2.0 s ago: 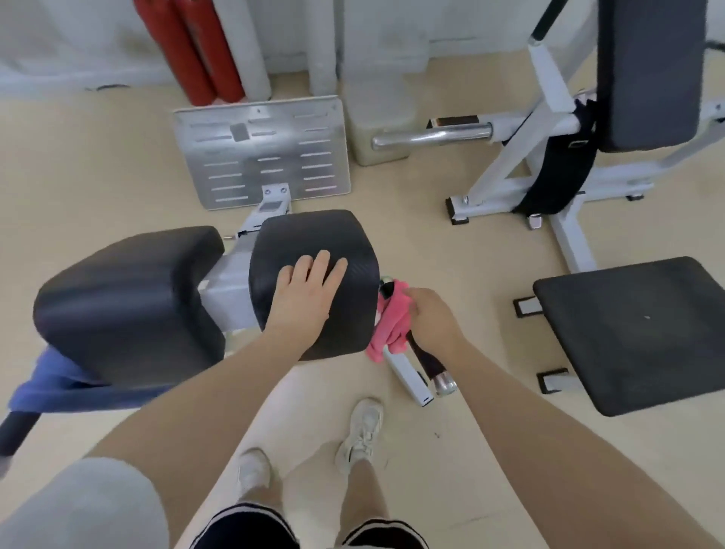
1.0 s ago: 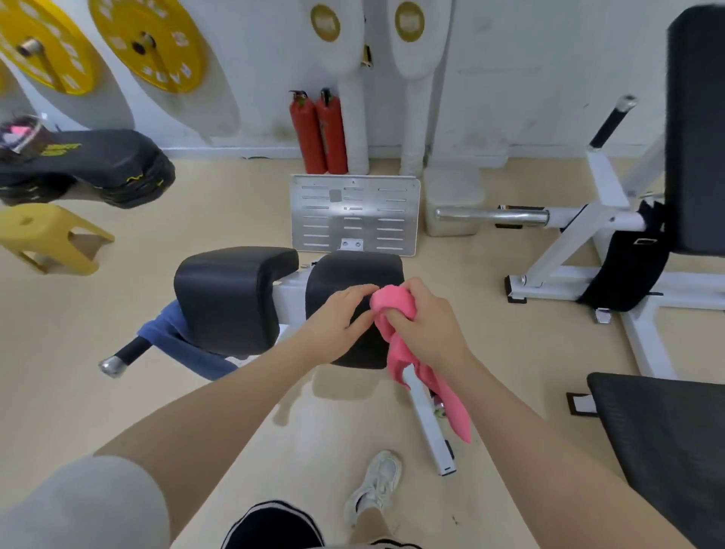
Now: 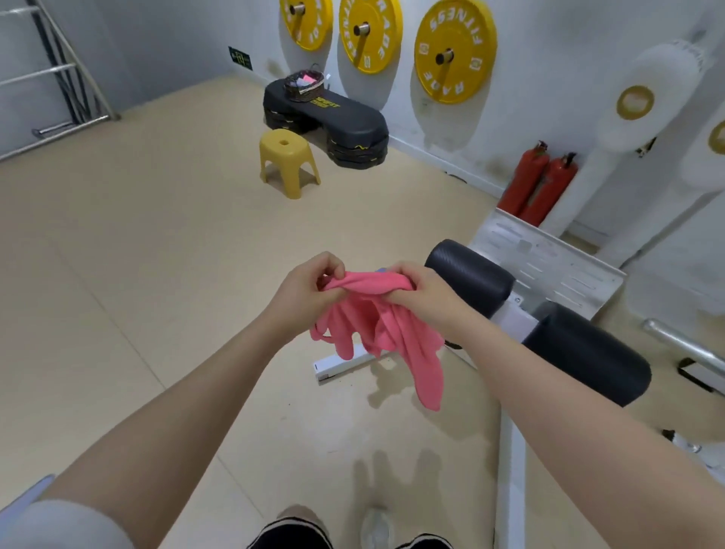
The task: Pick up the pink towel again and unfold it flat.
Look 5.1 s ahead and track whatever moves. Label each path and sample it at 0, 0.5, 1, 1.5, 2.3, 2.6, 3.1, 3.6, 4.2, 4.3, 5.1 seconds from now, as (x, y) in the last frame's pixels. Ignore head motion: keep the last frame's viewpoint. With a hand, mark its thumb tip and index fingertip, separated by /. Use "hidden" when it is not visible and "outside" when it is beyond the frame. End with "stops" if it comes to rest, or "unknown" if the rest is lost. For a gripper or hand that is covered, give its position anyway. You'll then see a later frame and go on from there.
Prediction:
pink towel: (383, 323) (266, 197) (236, 137) (262, 54) (332, 34) (347, 27) (357, 42) (351, 64) (339, 109) stops
left hand: (341, 291)/(342, 284) (260, 172)/(257, 154) (233, 108)/(231, 96) (263, 38)/(261, 35) (316, 18)/(315, 17) (331, 16)/(329, 11) (340, 25)/(342, 26) (337, 55)/(339, 60) (318, 108)/(320, 112) (318, 108)/(319, 112) (306, 105)/(305, 105)
right hand: (383, 293)/(379, 288) (279, 137)/(267, 159) (253, 116)/(249, 109) (294, 36)/(297, 40) (363, 26)/(358, 27) (374, 32)/(373, 32) (377, 46)/(378, 47) (365, 66)/(366, 71) (344, 118)/(345, 122) (342, 115)/(344, 120) (323, 108)/(325, 108)

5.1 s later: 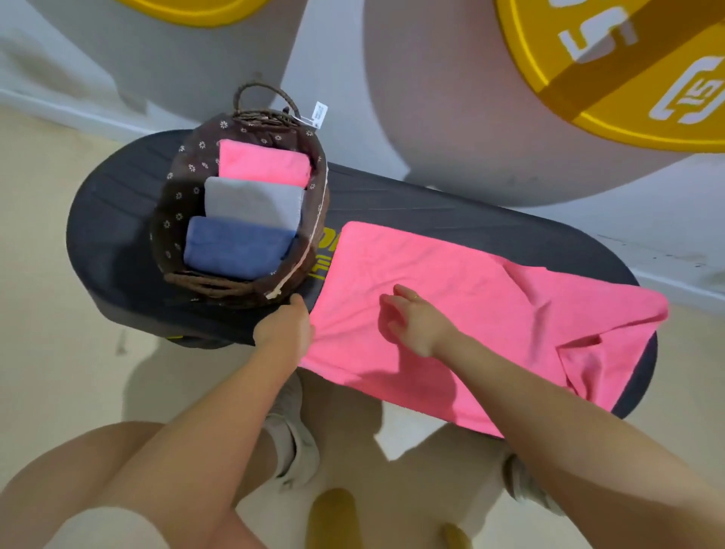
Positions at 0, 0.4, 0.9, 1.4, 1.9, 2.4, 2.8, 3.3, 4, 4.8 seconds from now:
pink towel: (476, 328) (471, 329) (470, 330) (480, 331) (481, 334) (476, 329) (476, 329) (471, 319) (473, 304) (486, 317)
left hand: (305, 320)/(293, 305) (454, 346)/(471, 322) (519, 372)/(559, 341) (527, 352)/(539, 338) (429, 250)/(440, 230) (405, 207)/(401, 205) (372, 216)/(372, 213) (450, 265)/(457, 250) (556, 316)/(557, 273) (580, 391)/(581, 378)
right hand: (394, 322)/(384, 293) (565, 350)/(564, 331) (598, 367)/(586, 352) (654, 371)/(644, 348) (552, 273)/(543, 271) (553, 255)/(551, 251) (487, 269)/(484, 241) (532, 284)/(536, 259) (667, 288)/(660, 291) (624, 413)/(637, 422)

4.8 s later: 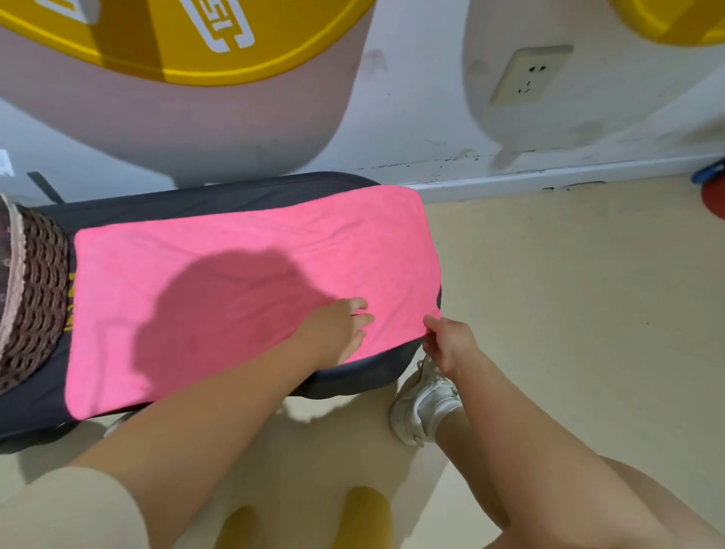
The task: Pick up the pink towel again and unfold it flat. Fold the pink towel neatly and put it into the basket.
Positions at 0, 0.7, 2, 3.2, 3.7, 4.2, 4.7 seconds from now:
pink towel: (255, 294) (159, 308) (116, 311) (131, 312) (125, 347) (156, 391) (142, 393)
left hand: (364, 324)/(373, 309) (102, 382)/(110, 362) (120, 330)/(119, 329) (127, 325)/(127, 342) outside outside outside
right hand: (423, 322)/(428, 327) (149, 320)/(136, 311) (115, 338)/(129, 323) (152, 354)/(131, 336) (247, 335)/(221, 297) (358, 303)/(340, 313) (389, 236)/(382, 195)

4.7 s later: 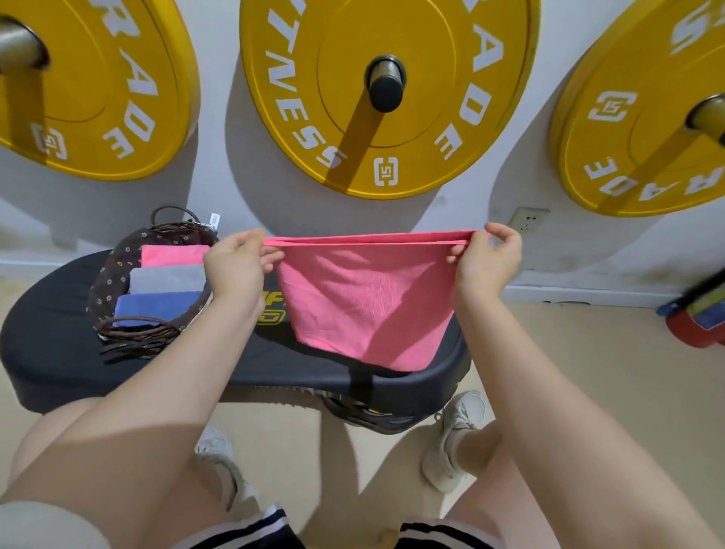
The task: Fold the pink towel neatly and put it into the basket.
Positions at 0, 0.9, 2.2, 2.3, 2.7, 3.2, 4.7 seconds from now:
pink towel: (368, 297) (352, 284) (349, 307) (349, 308) (351, 311) stops
left hand: (258, 232)/(261, 231) (283, 289)/(287, 287) (290, 281)/(296, 280) (292, 278)/(297, 277) (296, 280)/(283, 280) (288, 322)/(286, 324) (367, 333)/(360, 295)
right hand: (482, 243)/(484, 226) (433, 311)/(420, 303) (409, 291)/(406, 293) (408, 290)/(406, 294) (407, 285)/(411, 292) (416, 323)/(415, 331) (401, 314)/(412, 317)

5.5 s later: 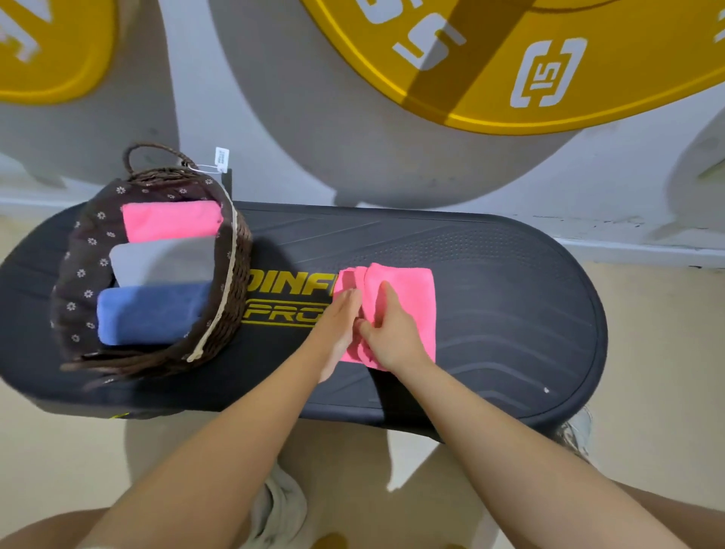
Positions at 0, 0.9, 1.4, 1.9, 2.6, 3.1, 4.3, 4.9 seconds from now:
pink towel: (391, 306) (389, 314) (354, 300) (342, 314) (349, 343) (178, 315) (103, 228) (88, 257)
left hand: (360, 289)/(374, 296) (390, 352)/(385, 283) (352, 287)/(364, 285) (341, 285)/(329, 252) (341, 334)/(351, 297) (188, 289)/(192, 269) (160, 260)/(157, 223) (307, 309)/(326, 293)
right hand: (362, 317)/(384, 280) (400, 330)/(434, 307) (348, 324)/(368, 284) (360, 310)/(384, 297) (373, 358)/(358, 321) (278, 324)/(269, 281) (183, 259)/(177, 222) (411, 312)/(403, 305)

